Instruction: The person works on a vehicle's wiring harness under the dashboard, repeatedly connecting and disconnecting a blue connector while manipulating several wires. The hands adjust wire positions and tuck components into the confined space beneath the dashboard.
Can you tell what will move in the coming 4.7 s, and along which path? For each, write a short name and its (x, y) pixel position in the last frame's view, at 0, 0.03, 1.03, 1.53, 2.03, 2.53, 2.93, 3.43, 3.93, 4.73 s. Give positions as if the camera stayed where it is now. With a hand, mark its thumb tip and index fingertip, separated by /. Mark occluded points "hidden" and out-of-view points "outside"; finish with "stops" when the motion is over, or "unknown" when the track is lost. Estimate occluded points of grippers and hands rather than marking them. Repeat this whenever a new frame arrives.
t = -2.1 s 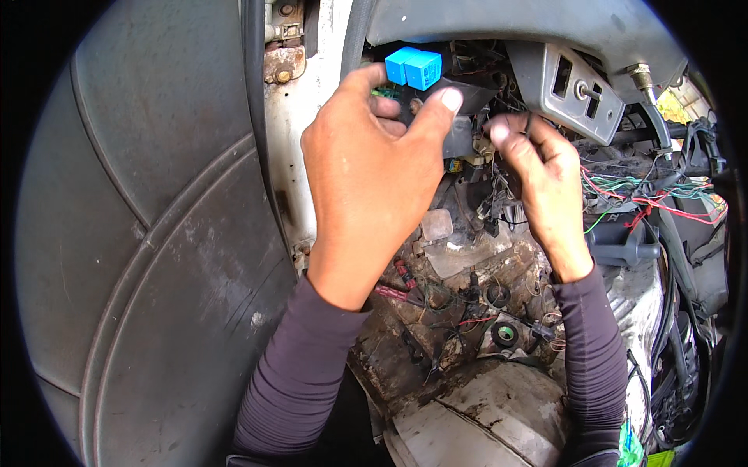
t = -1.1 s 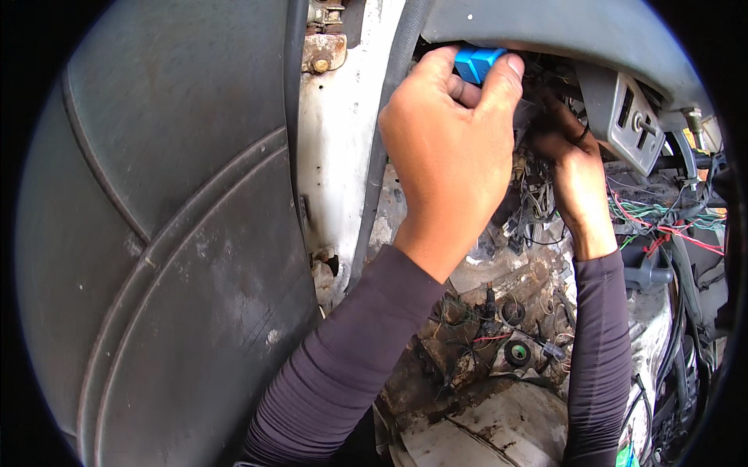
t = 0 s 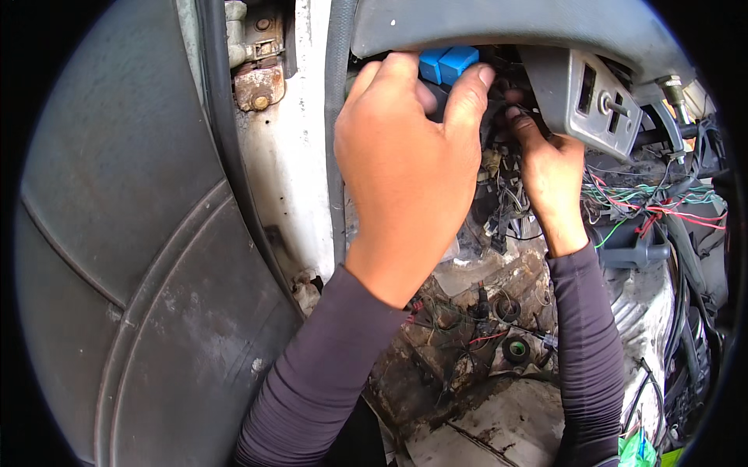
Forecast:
blue relay connector: (448, 64) (448, 64) hidden hidden hidden (547, 186) (519, 195) (478, 208) (538, 227) (538, 227)
left hand: (475, 81)/(432, 92) (475, 84)/(432, 87) (466, 84)/(467, 56) (477, 74)/(471, 39) (486, 95)/(471, 85) (474, 213)/(470, 182) (543, 142)/(528, 142) (483, 76)/(474, 86) (495, 99)/(494, 96) (442, 257)/(422, 213)
right hand: (517, 114)/(513, 100) (517, 114)/(514, 101) (520, 107)/(515, 93) (508, 102)/(507, 93) (527, 113)/(517, 100) (525, 194)/(534, 154) (506, 214)/(508, 159) (469, 226)/(479, 177) (534, 170)/(521, 129) (471, 269)/(463, 261)

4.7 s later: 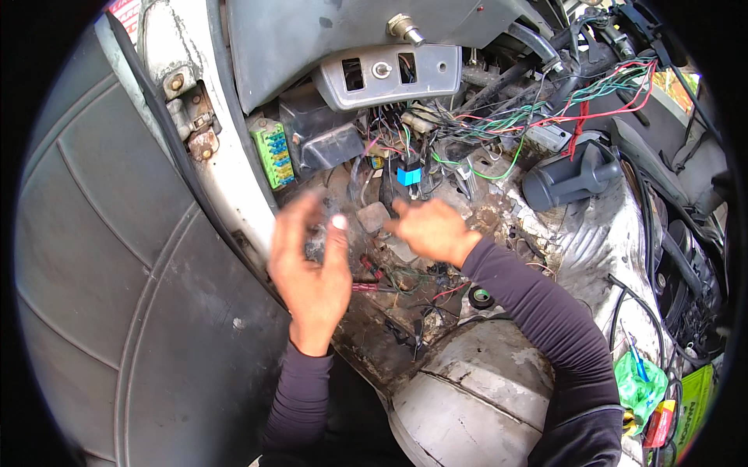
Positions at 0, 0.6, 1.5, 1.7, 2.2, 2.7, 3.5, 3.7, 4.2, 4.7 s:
blue relay connector: (409, 175) (398, 170) (361, 158) (365, 166) (411, 172) (423, 163) (425, 161) (424, 162) (413, 162) (403, 110)
left hand: (339, 217)/(316, 191) (415, 163)/(392, 154) (386, 139)/(381, 151) (384, 156)/(360, 133) (369, 162)/(368, 134) (376, 151)/(375, 137) (403, 152)/(393, 168) (394, 150)/(391, 161) (378, 153)/(377, 160) (383, 90)/(397, 87)
right hand: (406, 231)/(399, 226) (418, 254)/(420, 239) (398, 181)/(393, 168) (400, 169)/(394, 153) (412, 160)/(408, 147) (431, 145)/(417, 146) (432, 142)/(415, 143) (429, 144)/(411, 142) (416, 146)/(406, 137) (414, 95)/(402, 92)

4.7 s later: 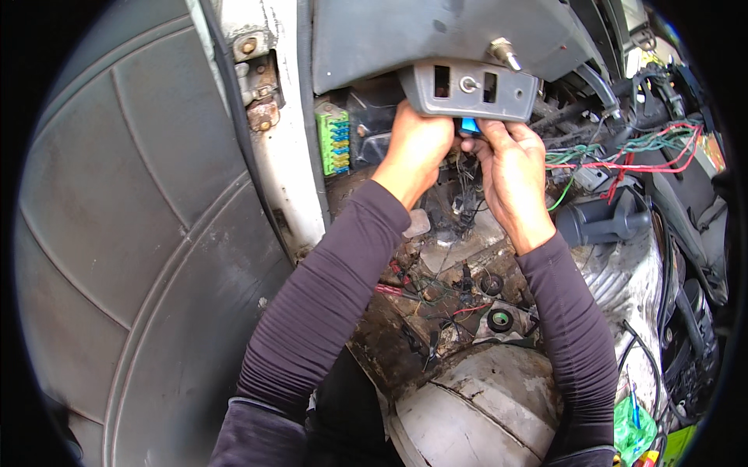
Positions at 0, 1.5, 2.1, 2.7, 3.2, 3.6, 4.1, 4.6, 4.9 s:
blue relay connector: (470, 125) hidden (522, 86) (522, 87) (522, 88) (500, 83) (470, 77) (462, 73) (457, 71)
left hand: (452, 101)/(466, 101) (419, 125)/(419, 104) (433, 120)/(422, 100) (421, 127)/(425, 104) (436, 122)/(424, 102) (421, 126)/(420, 101) (400, 125)/(393, 91) (399, 123)/(402, 87) (396, 120)/(396, 86)
right hand: (482, 113)/(470, 107) (507, 110)/(491, 97) (512, 104)/(502, 81) (509, 105)/(493, 92) (520, 102)/(505, 86) (512, 104)/(491, 94) (473, 103)/(461, 100) (470, 105)/(452, 92) (466, 104)/(454, 101)

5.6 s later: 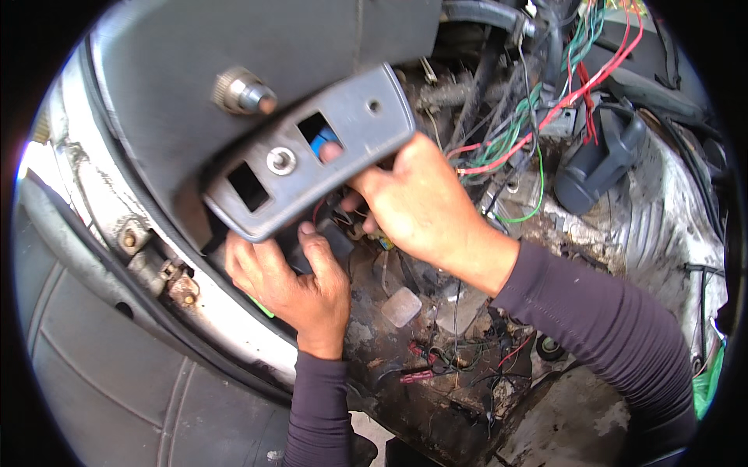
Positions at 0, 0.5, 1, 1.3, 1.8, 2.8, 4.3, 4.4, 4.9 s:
piece of black wire: hidden hidden hidden hidden hidden (406, 427) (275, 264) (279, 262) (309, 238)
left hand: (303, 224)/(267, 206) (323, 184)/(300, 177) (304, 186)/(293, 184) (304, 177)/(291, 176) (303, 182)/(293, 173) (318, 183)/(301, 177) (316, 179)/(291, 156) (313, 179)/(295, 155) (306, 199)/(302, 168)
right hand: (329, 157)/(326, 163) (325, 151)/(335, 165) (426, 291)/(428, 282) (489, 276)/(475, 270) (413, 269)/(420, 258) (406, 345)/(403, 320) (322, 194)/(326, 179) (318, 192)/(319, 174) (336, 166)/(340, 149)

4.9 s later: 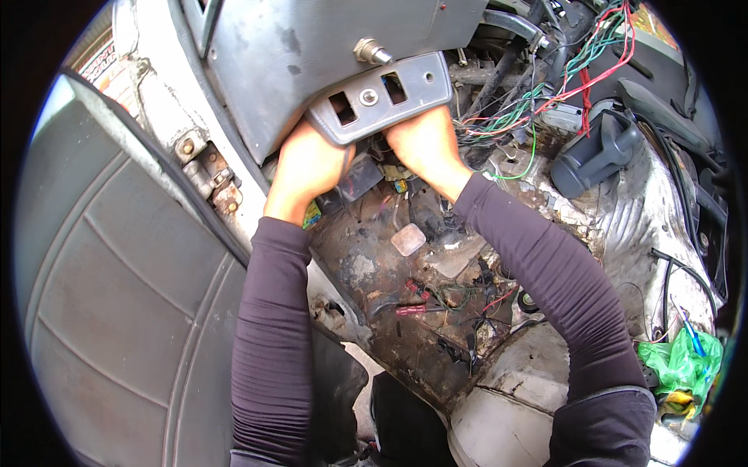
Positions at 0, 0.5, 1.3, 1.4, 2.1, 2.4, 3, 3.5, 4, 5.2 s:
blue relay connector: hidden hidden hidden hidden hidden hidden hidden (397, 86) (410, 144) hidden
piece of black wire: (348, 165) (379, 148) hidden hidden hidden hidden hidden hidden (349, 208) (337, 193)
left hand: (350, 135)/(350, 111) (378, 158)/(363, 136) (345, 142)/(358, 142) (350, 139)/(368, 137) (335, 142)/(353, 137) (348, 155)/(354, 158) (324, 134)/(325, 131) (328, 138)/(348, 145) (328, 139)/(349, 134) (322, 135)/(343, 130)
right hand: (378, 113)/(381, 102) (382, 107)/(379, 106) (394, 111)/(385, 102) (395, 113)/(387, 104) (386, 103)/(388, 98) (391, 108)/(392, 99) (381, 125)/(389, 116) (385, 124)/(378, 107) (390, 211)/(390, 194) (381, 99)/(386, 107)

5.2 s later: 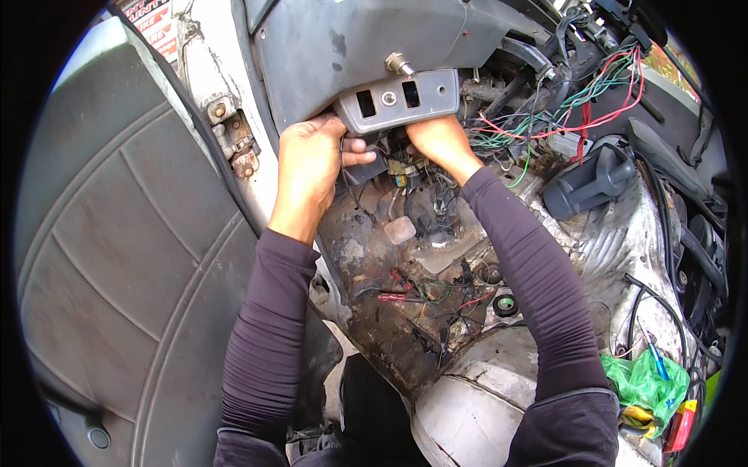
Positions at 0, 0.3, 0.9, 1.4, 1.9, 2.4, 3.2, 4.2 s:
piece of black wire: (346, 175) (354, 174) (370, 172) (372, 165) (374, 167) (376, 159) (382, 159) hidden
left hand: (342, 123)/(360, 122) (357, 128)/(372, 132) (359, 124)/(375, 123) (356, 125)/(370, 125) (360, 126)/(373, 129) (356, 121)/(371, 116) (356, 125)/(371, 121) (395, 176)/(405, 181)
right hand: (397, 100)/(400, 107) (409, 105)/(407, 109) (416, 111)/(410, 112) (412, 108)/(411, 110) (411, 109)/(410, 109) (409, 111)/(408, 114) (409, 112)/(409, 114) (410, 123)/(415, 145)

